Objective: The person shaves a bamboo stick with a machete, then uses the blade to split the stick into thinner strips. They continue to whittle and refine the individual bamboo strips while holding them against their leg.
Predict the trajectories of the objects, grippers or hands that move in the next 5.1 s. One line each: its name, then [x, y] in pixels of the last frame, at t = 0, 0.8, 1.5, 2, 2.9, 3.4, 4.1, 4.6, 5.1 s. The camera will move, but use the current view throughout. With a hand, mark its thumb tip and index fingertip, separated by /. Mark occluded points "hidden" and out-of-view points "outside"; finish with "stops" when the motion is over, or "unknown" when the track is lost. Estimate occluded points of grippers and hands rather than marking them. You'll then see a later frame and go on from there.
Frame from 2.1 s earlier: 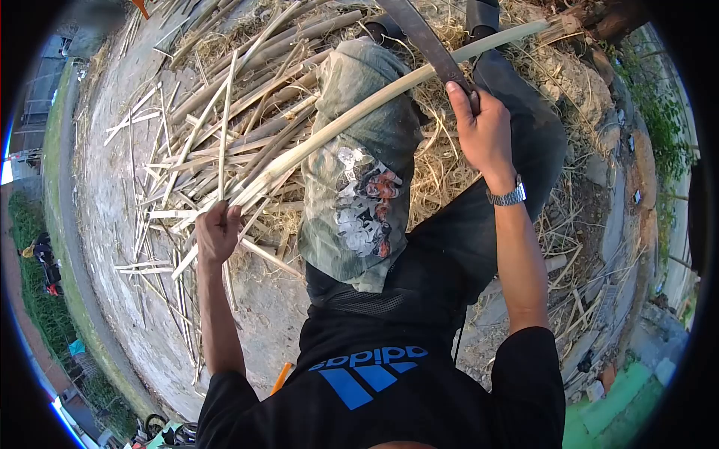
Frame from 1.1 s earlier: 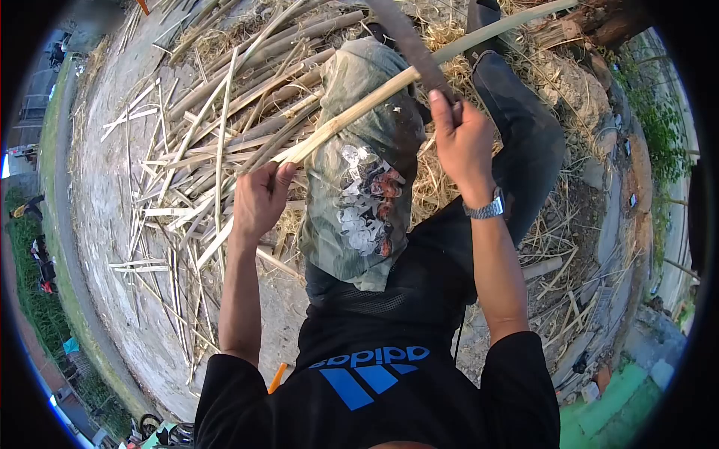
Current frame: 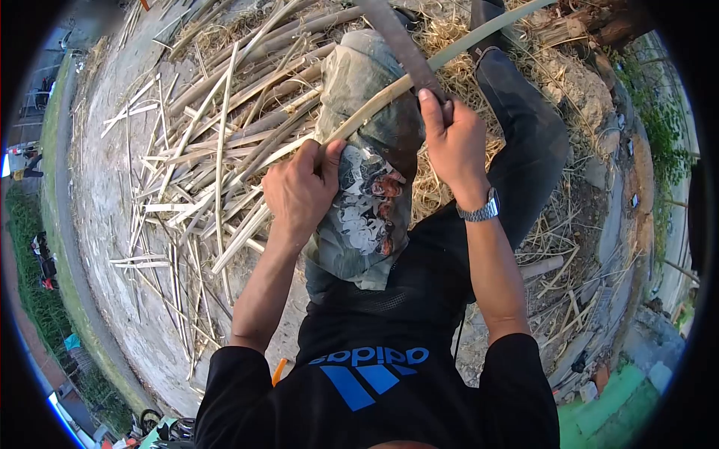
machete: [404, 51] [356, 61] [332, 90] [329, 76] [330, 86] [393, 62] [375, 52] [332, 67] [393, 45]
long bamboo strip: [371, 108] [378, 108] [383, 106] [382, 107] [383, 109] [372, 114] [383, 105] [397, 101] [402, 102]
left hand: [342, 141]/[317, 164] [346, 134]/[319, 161] [336, 146]/[323, 162] [330, 155]/[321, 164] [345, 149]/[335, 158] [276, 228]/[271, 224] [301, 190]/[287, 203] [318, 183]/[303, 193] [308, 198]/[293, 212]
right hand: [418, 93]/[436, 123] [396, 119]/[416, 142] [390, 152]/[405, 179] [393, 129]/[408, 144] [387, 154]/[404, 170] [429, 131]/[440, 155] [423, 123]/[437, 142] [396, 143]/[416, 161] [429, 121]/[436, 136]

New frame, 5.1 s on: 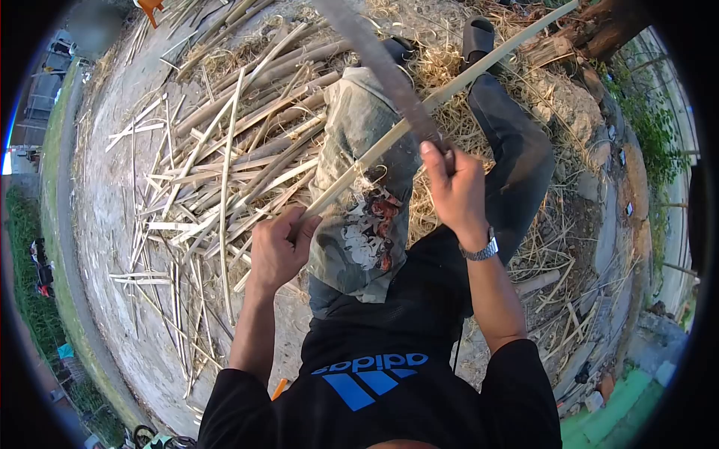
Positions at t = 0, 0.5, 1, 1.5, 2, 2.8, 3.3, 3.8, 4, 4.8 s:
machete: [391, 79] [327, 121] [314, 130] [416, 80] [531, 98] [431, 74] [470, 85] [574, 91] [561, 74] [501, 117]
long bamboo strip: [399, 130] [388, 125] [390, 128] [398, 147] [265, 117] [390, 132] [365, 110] [133, 157] [143, 165] [315, 182]
left hand: [315, 216]/[301, 229] [307, 225]/[295, 239] [308, 225]/[295, 236] [312, 226]/[304, 230] [257, 183]/[257, 202] [343, 208]/[340, 198] [327, 207]/[329, 196] [166, 187]/[176, 175] [184, 212]/[200, 199] [265, 215]/[245, 193]
right hand: [422, 146]/[430, 160] [390, 180]/[412, 188] [378, 195]/[401, 198] [399, 160]/[418, 153] [453, 204]/[475, 203] [385, 161]/[404, 138] [432, 178]/[447, 172] [525, 171]/[532, 168] [518, 144]/[522, 134] [481, 197]/[495, 189]

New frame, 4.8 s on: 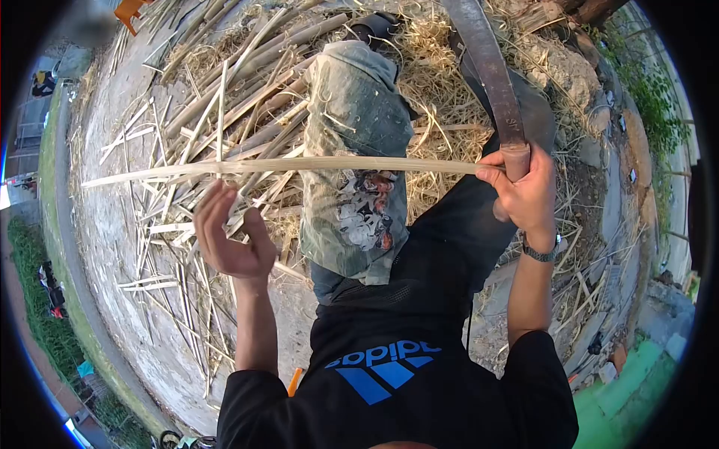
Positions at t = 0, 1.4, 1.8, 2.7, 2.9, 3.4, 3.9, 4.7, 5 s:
machete: [494, 79] [493, 66] [356, 106] [298, 145] [297, 128] [370, 26] [305, 99] outside [483, 6]
long bamboo strip: [303, 164] [322, 164] [348, 143] [346, 125] [338, 118] [325, 126] [332, 116] [334, 126] [317, 135]
left hand: [252, 203]/[228, 183] [245, 216]/[239, 229] [308, 177]/[294, 190] [305, 180]/[298, 188] [302, 175]/[298, 181] [303, 169]/[298, 177] [303, 173]/[298, 181] [254, 233]/[251, 240] [255, 210]/[262, 236]
right hand: [481, 164]/[495, 155] [497, 101]/[497, 119] [406, 172]/[419, 180] [368, 198]/[398, 182] [370, 167]/[407, 156] [398, 75]/[433, 94] [375, 143]/[417, 145] [490, 9]/[502, 46] [492, 40]/[481, 80]

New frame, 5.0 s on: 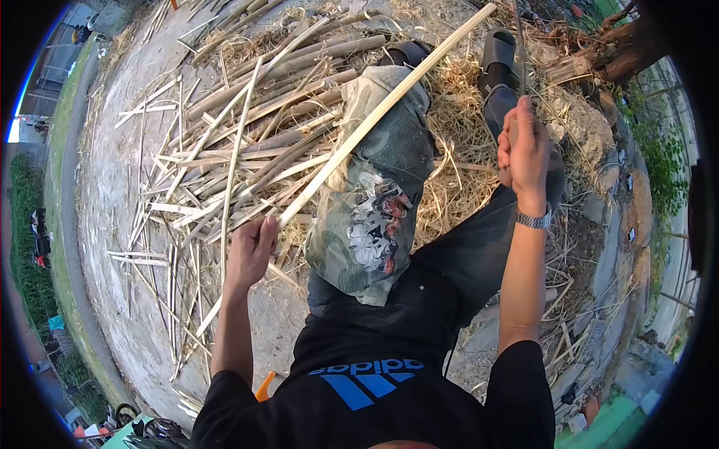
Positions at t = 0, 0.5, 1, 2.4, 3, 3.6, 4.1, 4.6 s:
machete: [522, 62] [318, 167] [341, 124] [472, 105] [490, 104] [432, 113] [411, 111] [439, 104]
long bamboo strip: [343, 153] [392, 152] [385, 154] [380, 156] [390, 153] [393, 147] [386, 151] [391, 146]
left hand: [270, 212]/[271, 239] [347, 193]/[347, 215] [337, 204]/[333, 215] [326, 189]/[314, 195] [341, 182]/[326, 187] [329, 188]/[317, 190] [303, 195]/[275, 212] [318, 188]/[292, 206]
right hand: [524, 96]/[506, 131] [377, 217]/[412, 215] [400, 188]/[425, 192] [466, 144]/[462, 171] [483, 139]/[472, 167] [447, 155]/[439, 193] [442, 155]/[446, 174] [442, 150]/[435, 173]

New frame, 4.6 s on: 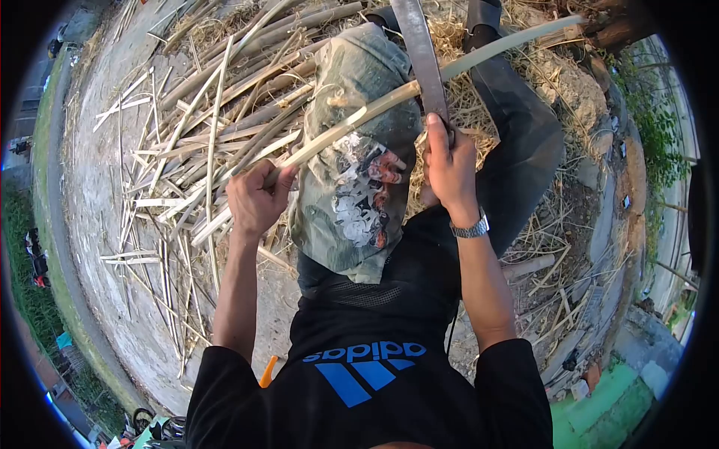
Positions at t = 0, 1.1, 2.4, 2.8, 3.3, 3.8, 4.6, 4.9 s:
machete: [424, 62] [428, 57] [454, 50] [452, 51] [459, 40] [436, 32] [511, 53] [506, 65]
long bamboo strip: [373, 110] [389, 98] [387, 100] [395, 104] [404, 83] [410, 61] [304, 17] [320, 106]
left hand: [296, 162]/[271, 185] [322, 135]/[294, 152] [278, 147]/[260, 167] [292, 139]/[265, 153] [324, 124]/[295, 143] [314, 115]/[289, 137] [256, 168]/[271, 146] [165, 121]/[146, 87]
right hand: [430, 111]/[423, 136] [440, 121]/[439, 157] [464, 105]/[457, 145] [467, 106]/[460, 142] [470, 99]/[467, 134] [463, 88]/[450, 133] [480, 146]/[493, 148] [523, 155]/[537, 150]

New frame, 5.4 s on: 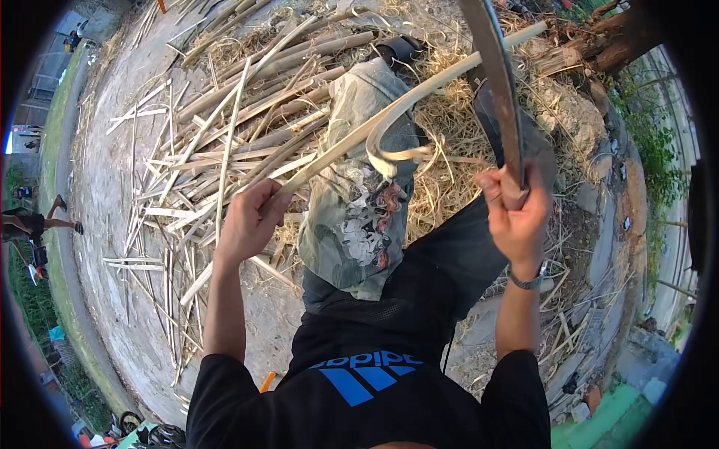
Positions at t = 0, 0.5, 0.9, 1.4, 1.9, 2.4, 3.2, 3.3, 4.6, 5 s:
machete: [502, 90] [304, 179] [381, 58] [361, 68] [338, 154] [387, 62] [478, 6] [489, 8] [462, 23] [554, 46]
long bamboo strip: [359, 135] [381, 123] [382, 105] [387, 87] [376, 88] [363, 116] [328, 94] [317, 79] [342, 152] [351, 159]
left hand: [286, 191]/[283, 200] [315, 210]/[313, 224] [317, 213]/[315, 229] [314, 203]/[303, 226] [289, 225]/[283, 248] [255, 249]/[250, 267] [218, 235]/[219, 253] [218, 230]/[218, 249] [249, 245]/[243, 256] [253, 264]/[246, 280]
right hand: [481, 174]/[496, 171] [371, 230]/[395, 206] [430, 112]/[454, 124] [414, 125]/[443, 143] [413, 154]/[444, 151] [442, 105]/[467, 116] [505, 55]/[518, 94] [509, 54]/[511, 93] [481, 61]/[493, 98] [524, 75]/[528, 103]

